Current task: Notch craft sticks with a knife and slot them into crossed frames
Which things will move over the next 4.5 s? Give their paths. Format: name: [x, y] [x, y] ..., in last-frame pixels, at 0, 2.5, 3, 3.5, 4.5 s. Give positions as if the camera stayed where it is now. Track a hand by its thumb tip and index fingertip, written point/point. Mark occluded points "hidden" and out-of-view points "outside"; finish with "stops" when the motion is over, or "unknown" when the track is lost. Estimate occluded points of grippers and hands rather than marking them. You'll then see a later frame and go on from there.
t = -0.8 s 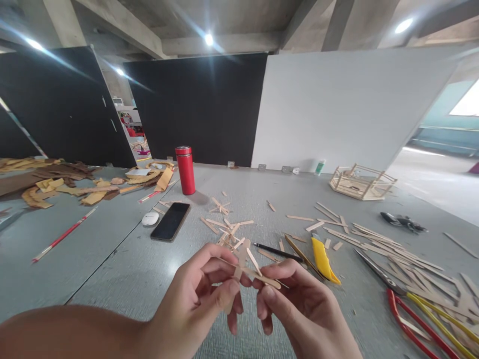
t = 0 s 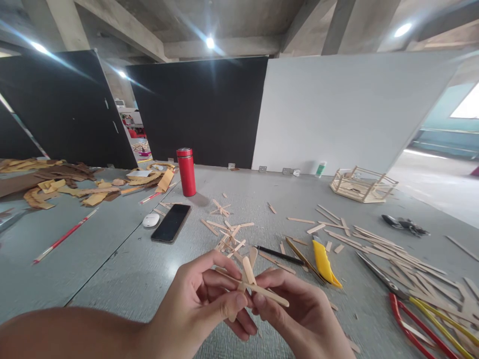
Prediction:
short notched craft stick: [249, 271] hidden hidden hidden [287, 329]
long notched craft stick: [253, 287] [250, 330] [252, 327] [256, 325] [257, 333]
long notched craft stick: [250, 264] [269, 321] [268, 309] [266, 301] [269, 321]
left hand: [251, 290]/[239, 284] [253, 337]/[253, 328] [252, 327]/[245, 319] [247, 324]/[246, 318] [249, 326]/[251, 326]

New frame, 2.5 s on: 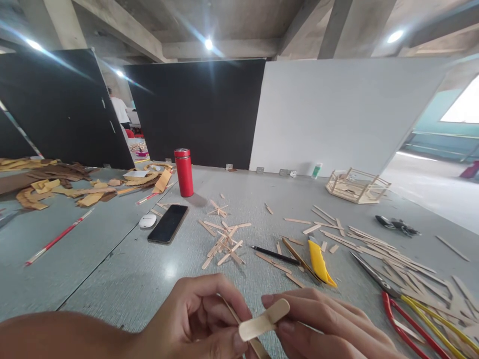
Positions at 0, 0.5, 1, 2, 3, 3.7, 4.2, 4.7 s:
short notched craft stick: hidden hidden hidden [281, 328] hidden hidden hidden [263, 274]
long notched craft stick: [245, 330] [247, 326] [251, 325] [252, 332] hidden hidden hidden [251, 319]
long notched craft stick: [264, 320] [263, 308] [261, 301] [264, 320] hidden hidden hidden [255, 300]
left hand: [248, 337]/[248, 328] [247, 327]/[241, 319] [242, 324]/[242, 318] [245, 326]/[246, 326] unknown

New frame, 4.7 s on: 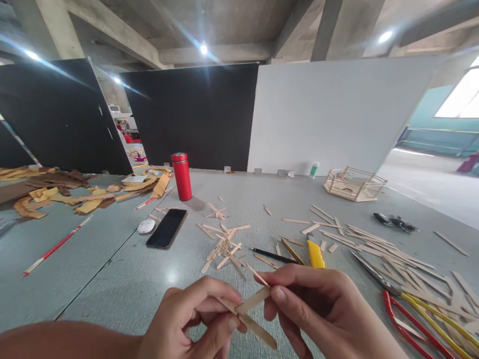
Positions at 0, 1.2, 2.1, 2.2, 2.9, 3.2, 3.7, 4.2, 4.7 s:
short notched craft stick: [257, 275] [259, 257] [262, 249] [265, 248] [265, 283] [263, 286] [266, 285] [274, 290] [267, 278]
long notched craft stick: [247, 321] [235, 283] [232, 267] [234, 275] [240, 302] stops
long notched craft stick: [251, 302] [239, 274] [239, 268] [239, 269] [243, 291] [243, 292] [245, 292] [249, 299] [246, 296]
left hand: [234, 305]/[232, 298] [235, 275]/[238, 242] [231, 269]/[234, 234] [232, 270]/[232, 233] [241, 291]/[240, 245] [241, 295]/[240, 248] [240, 295]/[242, 248] [238, 301]/[244, 250] [227, 303]/[233, 264]
right hand: [271, 284]/[257, 287] [261, 269]/[247, 259] [262, 267]/[256, 256] [261, 266]/[260, 261] [258, 288]/[269, 298] [258, 289]/[268, 296] [262, 290]/[280, 301] [268, 303]/[288, 305] [265, 300]/[287, 319]

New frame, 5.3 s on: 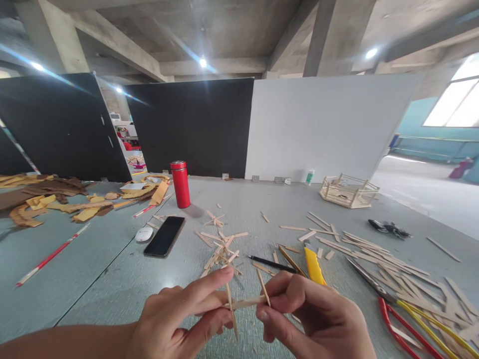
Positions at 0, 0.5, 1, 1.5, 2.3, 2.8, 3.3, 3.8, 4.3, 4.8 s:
short notched craft stick: [263, 286] [262, 262] [236, 285] [242, 305] [245, 298] [243, 294] [246, 275] [245, 286] [244, 272] [242, 267]
long notched craft stick: [231, 309] [237, 311] [236, 329] [236, 344] [240, 336] [233, 336] [229, 296] [224, 287] [228, 280] [225, 275]
long notched craft stick: [241, 304] [245, 305] [244, 331] [247, 351] [246, 346] [247, 345] [236, 312] [222, 308] [219, 311] [219, 299]
left hand: [224, 314]/[228, 268] [239, 302]/[240, 265] [248, 328]/[249, 295] [252, 333]/[239, 337] [250, 326]/[240, 331] [247, 317]/[242, 324] [233, 277]/[234, 290] [224, 260]/[219, 258] [227, 260]/[230, 272] [235, 281]/[230, 263]
right hand: [257, 312]/[287, 332] [271, 267]/[275, 285] [246, 276]/[248, 294] [247, 281]/[254, 303] [248, 279]/[255, 295] [249, 280]/[252, 299] [251, 274]/[251, 298] [250, 284]/[249, 312] [248, 275]/[251, 304] [247, 273]/[250, 301]

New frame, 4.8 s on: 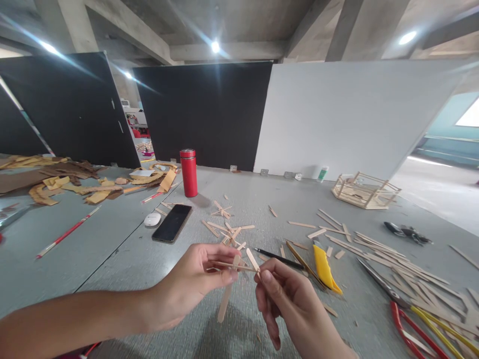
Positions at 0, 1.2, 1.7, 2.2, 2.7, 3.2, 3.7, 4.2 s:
short notched craft stick: [253, 260] [258, 261] [268, 249] [262, 256] [279, 244] [289, 256] [269, 283] [267, 271]
long notched craft stick: [235, 266] [238, 270] [247, 260] [241, 268] [244, 272] [252, 254] [249, 278] [247, 298]
long notched craft stick: [228, 289] [238, 277] [245, 282] [242, 266] [243, 266] [252, 278] [252, 306] [255, 358]
left hand: [246, 273]/[240, 255] [251, 278]/[239, 247] [257, 307]/[248, 252] [252, 283]/[243, 260] [251, 285]/[242, 261] [255, 302]/[244, 257] [258, 290]/[256, 311] [228, 238]/[227, 234]
right hand: [259, 266]/[260, 294] [260, 268]/[250, 280] [271, 258]/[258, 263] [266, 264]/[253, 273] [284, 252]/[270, 255] [272, 258]/[274, 266] [260, 281]/[263, 288] [259, 280]/[266, 294]

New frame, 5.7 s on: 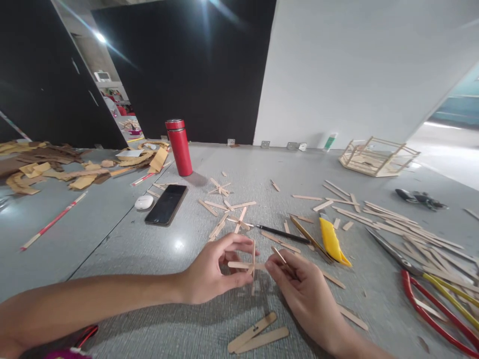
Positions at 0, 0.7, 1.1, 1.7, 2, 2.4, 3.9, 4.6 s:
short notched craft stick: [280, 256] [279, 256] [281, 265] [279, 266] [277, 268] [273, 274] [276, 264] [285, 248]
crossed craft stick frame: [252, 266] [253, 270] [251, 273] [253, 276] [252, 276] [250, 279] [252, 269] [259, 251]
left hand: [256, 280]/[253, 247] [257, 289]/[262, 259] [252, 286]/[256, 276] [250, 285]/[248, 281] [247, 275]/[248, 276] [247, 278]/[252, 280] [233, 258]/[239, 255] [248, 275]/[234, 274]
right hand: [265, 259]/[270, 277] [265, 260]/[271, 283] [267, 267]/[275, 291] [267, 267]/[279, 293] [266, 268]/[285, 295] [263, 276]/[288, 299] [267, 265]/[284, 292] [273, 250]/[285, 272]

